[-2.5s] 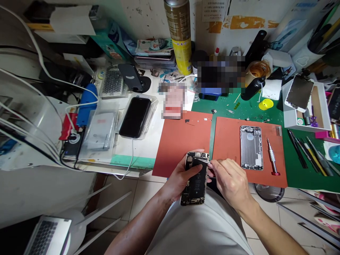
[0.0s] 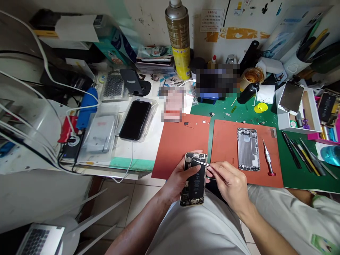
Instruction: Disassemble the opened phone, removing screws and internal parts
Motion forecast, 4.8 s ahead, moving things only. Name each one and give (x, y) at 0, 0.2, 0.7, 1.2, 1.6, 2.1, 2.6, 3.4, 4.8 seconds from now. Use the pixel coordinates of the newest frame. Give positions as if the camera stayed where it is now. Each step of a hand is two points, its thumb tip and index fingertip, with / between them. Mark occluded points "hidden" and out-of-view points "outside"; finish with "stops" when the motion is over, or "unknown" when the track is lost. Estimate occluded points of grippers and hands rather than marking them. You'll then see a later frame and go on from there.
metal tweezers: (204, 164) (204, 163) (204, 163) (203, 162) (203, 162) (203, 161) (202, 161) (203, 161) (273, 134)
right hand: (213, 168)/(208, 167) (214, 168)/(208, 166) (215, 168)/(208, 165) (215, 166)/(207, 164) (216, 166)/(208, 165) (217, 167)/(207, 164) (215, 165)/(207, 163) (215, 168)/(207, 163) (280, 138)/(276, 131)

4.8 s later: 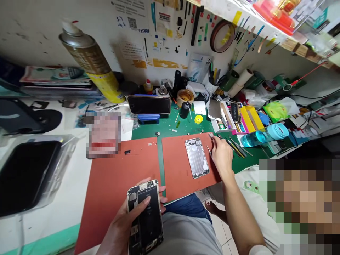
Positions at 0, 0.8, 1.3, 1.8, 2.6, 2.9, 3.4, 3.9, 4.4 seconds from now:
opened phone with black battery: (145, 217) (146, 215) (145, 215) (146, 216) (146, 210) (146, 211) (146, 219) (143, 222) (139, 225)
metal tweezers: (212, 139) (211, 140) (210, 137) (207, 128) (203, 115) (203, 115) (203, 116) (203, 136) (219, 151)
left hand: (154, 197)/(152, 184) (155, 195)/(150, 182) (155, 196)/(147, 183) (156, 196)/(150, 182) (157, 199)/(147, 184) (158, 198)/(147, 183) (154, 195)/(149, 180) (148, 199)/(151, 181) (148, 202)/(148, 183)
right hand: (216, 141)/(213, 136) (214, 147)/(211, 139) (212, 135)/(206, 136) unknown

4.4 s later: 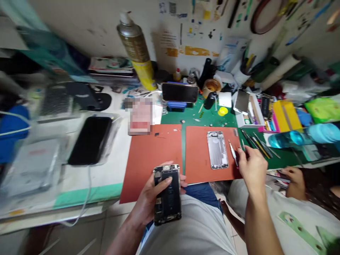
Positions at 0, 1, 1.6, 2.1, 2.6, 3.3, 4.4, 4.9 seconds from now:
opened phone with black battery: (167, 194) (182, 186) (168, 180) (167, 186) (168, 185) (165, 185) stops
black squeeze bottle: (210, 101) (210, 101) (210, 101) (212, 103) (219, 138) (197, 168) (190, 171) (185, 172)
left hand: (175, 177)/(173, 163) (189, 182)/(177, 159) (172, 169)/(171, 158) (154, 161)/(171, 154) (149, 162)/(168, 153) (145, 164)/(163, 154) (147, 166)/(167, 156) (148, 166)/(168, 157)
right hand: (242, 149)/(242, 147) (179, 181)/(188, 166) (235, 131)/(231, 128) (205, 104)/(214, 98) (217, 141)/(220, 130) (201, 175)/(202, 158) (193, 178)/(195, 163) (194, 177)/(193, 165)

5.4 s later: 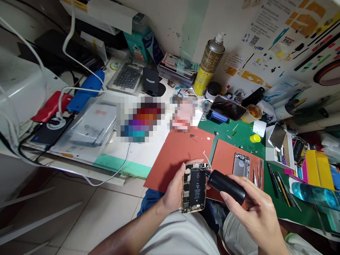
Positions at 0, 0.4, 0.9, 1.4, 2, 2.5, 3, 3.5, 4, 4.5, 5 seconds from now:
opened phone with black battery: (194, 188) (193, 188) (195, 187) (191, 182) (192, 181) (191, 182) (190, 180) (191, 182) (197, 186) (199, 185) (200, 190)
black squeeze bottle: (226, 186) (222, 186) (225, 184) (261, 152) (251, 132) (249, 133) stops
left hand: (185, 163)/(202, 161) (187, 164)/(202, 162) (186, 162)/(201, 161) (186, 158)/(193, 155) (186, 156)/(197, 153) (186, 157)/(196, 153) (184, 156)/(194, 151) (185, 156)/(195, 153) (185, 159)/(196, 155) (188, 157)/(202, 154) (216, 184)/(213, 177)
right hand: (225, 193)/(226, 181) (220, 192)/(220, 179) (223, 193)/(224, 177) (252, 155)/(259, 145) (243, 133)/(252, 130) (244, 141)/(248, 139) (228, 181)/(221, 188) (216, 189)/(209, 195) (213, 191)/(207, 183) (210, 196)/(206, 190) (206, 203)/(200, 204)

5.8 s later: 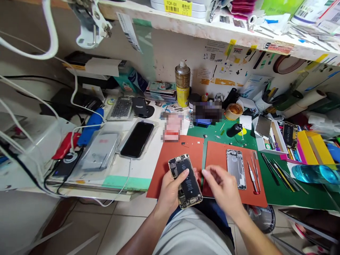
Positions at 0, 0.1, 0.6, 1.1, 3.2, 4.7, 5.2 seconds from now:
opened phone with black battery: (185, 181) (179, 178) (176, 175) (174, 173) (182, 173) (177, 174) (177, 174)
black squeeze bottle: (234, 130) (234, 130) (234, 130) (234, 130) (219, 189) (196, 175) (196, 176)
left hand: (190, 170)/(190, 167) (182, 167)/(182, 163) (180, 165)/(178, 161) (178, 164)/(175, 158) (182, 162)/(183, 157) (179, 168)/(183, 162) (178, 168)/(182, 161)
right hand: (203, 171)/(202, 174) (196, 148)/(198, 148) (238, 140)/(235, 146) (263, 153)/(259, 158) (214, 199)/(219, 176) (193, 182)/(192, 167) (194, 183)/(193, 168)

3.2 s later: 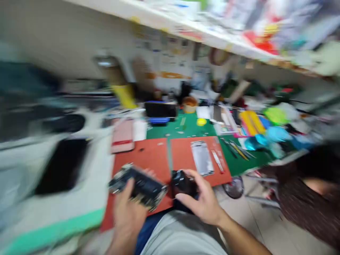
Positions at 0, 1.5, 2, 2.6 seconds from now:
opened phone with black battery: (138, 187) (131, 191) stops
black squeeze bottle: (183, 186) (145, 186) (147, 187) (153, 188)
left hand: (133, 174)/(137, 168) (131, 183)/(138, 173) stops
right hand: (177, 198)/(180, 173) (150, 192)/(147, 176) (151, 192)/(148, 177) (156, 193)/(154, 178)

